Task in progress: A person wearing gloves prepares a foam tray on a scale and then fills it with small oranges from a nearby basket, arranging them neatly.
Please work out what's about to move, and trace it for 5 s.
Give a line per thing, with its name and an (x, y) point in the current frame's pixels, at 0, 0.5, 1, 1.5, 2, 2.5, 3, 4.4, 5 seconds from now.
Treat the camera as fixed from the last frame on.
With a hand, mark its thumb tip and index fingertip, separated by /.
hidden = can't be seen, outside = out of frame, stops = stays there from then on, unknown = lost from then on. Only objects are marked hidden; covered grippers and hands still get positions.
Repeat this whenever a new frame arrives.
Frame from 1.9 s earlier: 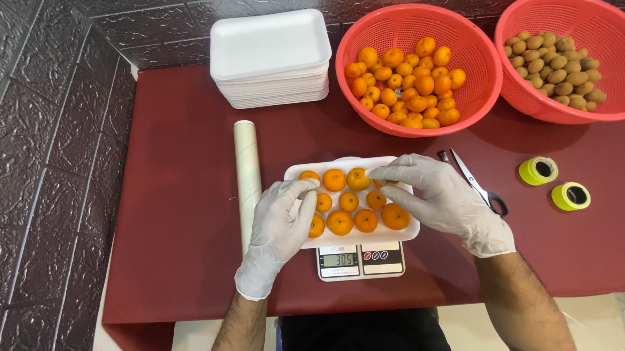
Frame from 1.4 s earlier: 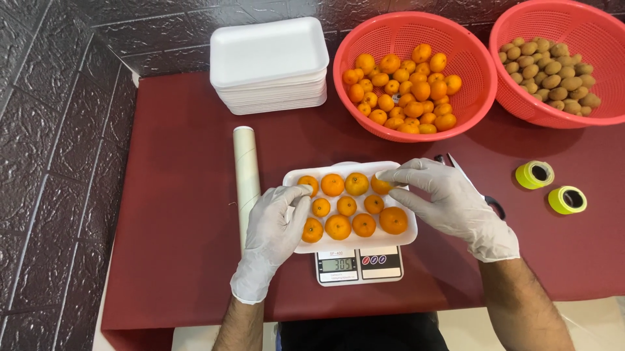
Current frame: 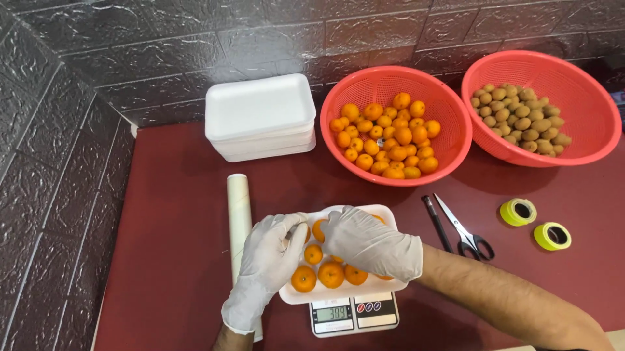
tiny orange: hidden hidden hidden hidden hidden (377, 135) (347, 225) (338, 251) (335, 252)
left hand: (299, 228)/(308, 222) (322, 189)/(327, 185) (351, 135)/(350, 129) (363, 132)/(360, 135) (373, 118)/(370, 125) (371, 132)/(373, 123) (343, 232)/(343, 216) (328, 254)/(325, 245) (318, 250)/(317, 243)
right hand: (335, 239)/(336, 246) (367, 192)/(358, 183) (370, 133)/(368, 132) (377, 139)/(383, 129) (374, 135)/(383, 123) (377, 150)/(376, 124) (350, 239)/(344, 214) (340, 260)/(343, 254) (365, 245)/(366, 239)

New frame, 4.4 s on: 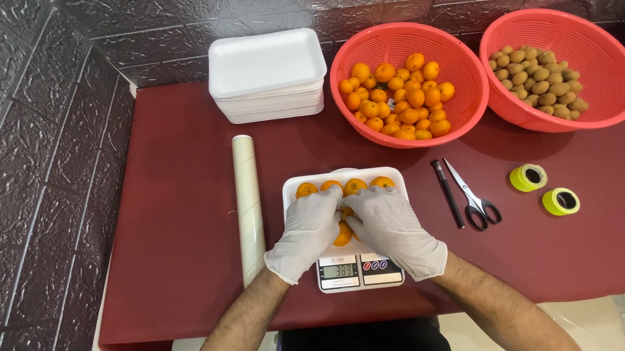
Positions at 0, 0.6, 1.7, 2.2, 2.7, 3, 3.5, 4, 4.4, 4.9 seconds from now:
left hand: (336, 215)/(333, 206) (328, 208)/(327, 200) (243, 210)/(235, 197) (303, 221)/(300, 217) (315, 247)/(312, 226) (316, 231)/(318, 218) (324, 220)/(317, 215) stops
right hand: (348, 221)/(352, 215) (376, 203)/(377, 198) (430, 191)/(424, 183) (414, 213)/(408, 197) (392, 244)/(388, 217) (392, 220)/(386, 205) (374, 215)/(376, 209) (375, 215)/(377, 205) (390, 209)/(386, 199) (376, 212)/(383, 211)

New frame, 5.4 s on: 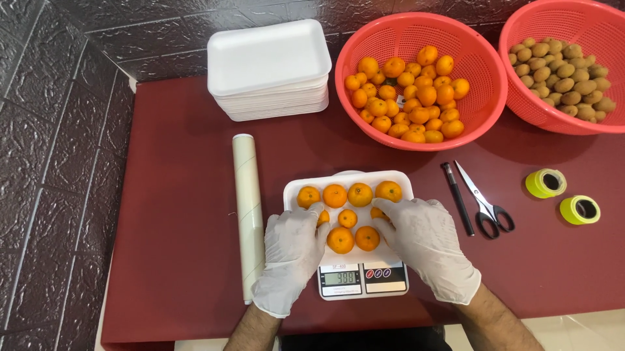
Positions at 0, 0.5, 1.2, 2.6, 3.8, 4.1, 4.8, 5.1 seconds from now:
small orange: (322, 217) (322, 217) (323, 217) (321, 176) hidden hidden (283, 195) (285, 190)
small orange: (379, 213) (379, 213) (379, 212) (405, 195) hidden hidden hidden hidden
medium orange: (309, 197) (309, 197) (309, 197) (309, 197) (309, 197) (307, 197) (309, 190) (325, 214)
medium deep-colored orange: (335, 195) (335, 195) (335, 195) (336, 195) (307, 219) (305, 218) (307, 210) (306, 203)
yellowish orange with dark stem: (359, 194) (359, 194) (359, 194) (359, 194) (330, 197) stops
left hand: (325, 221)/(318, 218) (327, 225)/(318, 219) (326, 224)/(318, 216) (330, 215)/(332, 182) (312, 231)/(292, 222) (313, 231)/(289, 222) (311, 225)/(292, 215) (309, 219)/(292, 211)
right hand: (379, 216)/(387, 216) (378, 218)/(383, 211) (378, 222)/(381, 211) (393, 210)/(396, 183) (336, 211)/(334, 183) (320, 212)/(313, 190) (321, 206)/(322, 188) (335, 231)/(337, 210)

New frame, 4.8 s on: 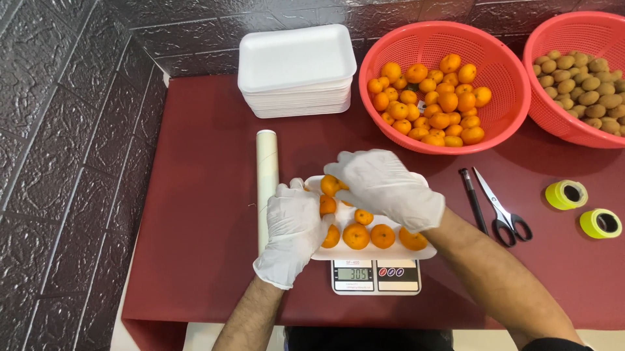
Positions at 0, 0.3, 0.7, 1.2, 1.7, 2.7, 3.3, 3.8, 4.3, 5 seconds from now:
tiny orange: (363, 216) (363, 216) (363, 216) (363, 216) (363, 216) hidden hidden (343, 198) stops
small orange: (305, 189) (306, 184) (304, 184) (305, 222) (300, 222) hidden hidden (321, 180) stops
small orange: hidden hidden hidden hidden (395, 199) (434, 236) (420, 215) hidden hidden (391, 222)
medium orange: (330, 185) (344, 209) (337, 216) stops
large orange: (413, 237) (413, 237) (413, 237) (413, 237) (413, 237) (413, 231) (397, 209) (365, 213) stops
left hand: (329, 219)/(311, 209) (327, 215)/(311, 205) (318, 214)/(311, 196) (336, 250)/(318, 238) (330, 247)/(319, 220) (363, 219)/(360, 212) (359, 208)/(355, 202) (342, 211)/(332, 199) (343, 210)/(332, 199) (346, 206)/(334, 196)
right hand: (342, 200)/(344, 183) (354, 226)/(356, 206) (345, 221)/(353, 215) (373, 206)/(362, 186) (390, 203)/(375, 175) (421, 250)/(415, 215) (401, 230)/(401, 193) (377, 226)/(378, 211) (382, 230)/(381, 214) (378, 229)/(374, 210)

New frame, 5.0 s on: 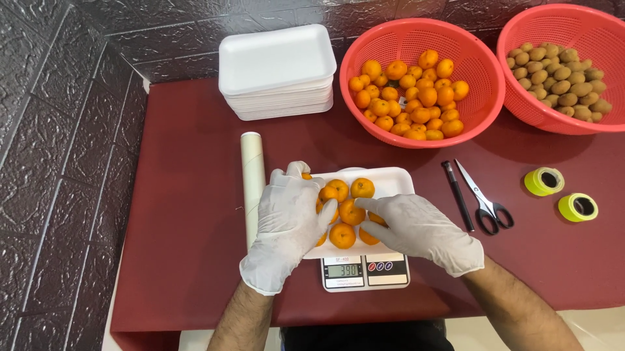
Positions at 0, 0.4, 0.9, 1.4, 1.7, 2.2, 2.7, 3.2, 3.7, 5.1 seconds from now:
tiny orange: (328, 195) (331, 194) (337, 195) (357, 198) (364, 201) hidden hidden hidden hidden hidden
small orange: (306, 177) (308, 177) (315, 177) (337, 179) (345, 180) (386, 182) stops
small orange: (376, 217) (378, 195) (391, 190) (386, 188) (386, 188) (396, 202) (404, 217) (400, 222) (396, 223) (388, 205)
left hand: (331, 205)/(320, 195) (333, 205)/(321, 195) (339, 206)/(329, 194) (357, 211)/(348, 195) (364, 212)/(354, 199) (396, 214)/(384, 200) (369, 209)/(382, 193) (377, 210)/(382, 204) (368, 217)/(378, 207) (341, 247)/(339, 224)
right hand: (364, 225)/(360, 207) (369, 203)/(363, 178) (380, 205)/(384, 172) (382, 205)/(383, 185) (387, 201)/(384, 186) (393, 221)/(395, 190) (400, 230)/(404, 210) (394, 234)/(400, 215) (393, 239)/(398, 213) (390, 213)/(397, 208)

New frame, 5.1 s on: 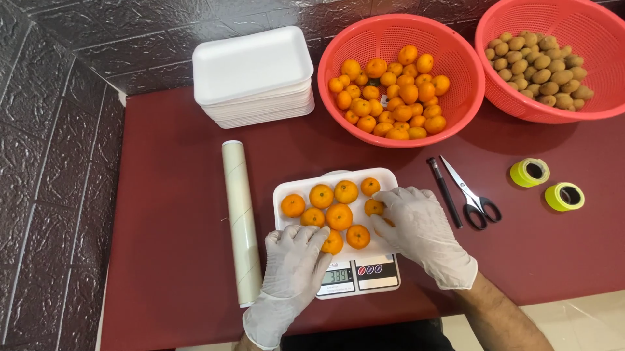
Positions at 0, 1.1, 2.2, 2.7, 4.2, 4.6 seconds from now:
small orange: (374, 208) (397, 199) (366, 210) stops
left hand: (328, 254)/(325, 230) (372, 231)/(375, 217) (375, 248)/(378, 235) (370, 248)/(358, 224) (288, 231)/(292, 215) (304, 254)/(298, 222)
right hand: (375, 216)/(383, 210) (396, 214)/(398, 195) (379, 195)/(366, 179) (386, 208)/(371, 203) (386, 216)/(382, 193) (380, 242)/(381, 224)

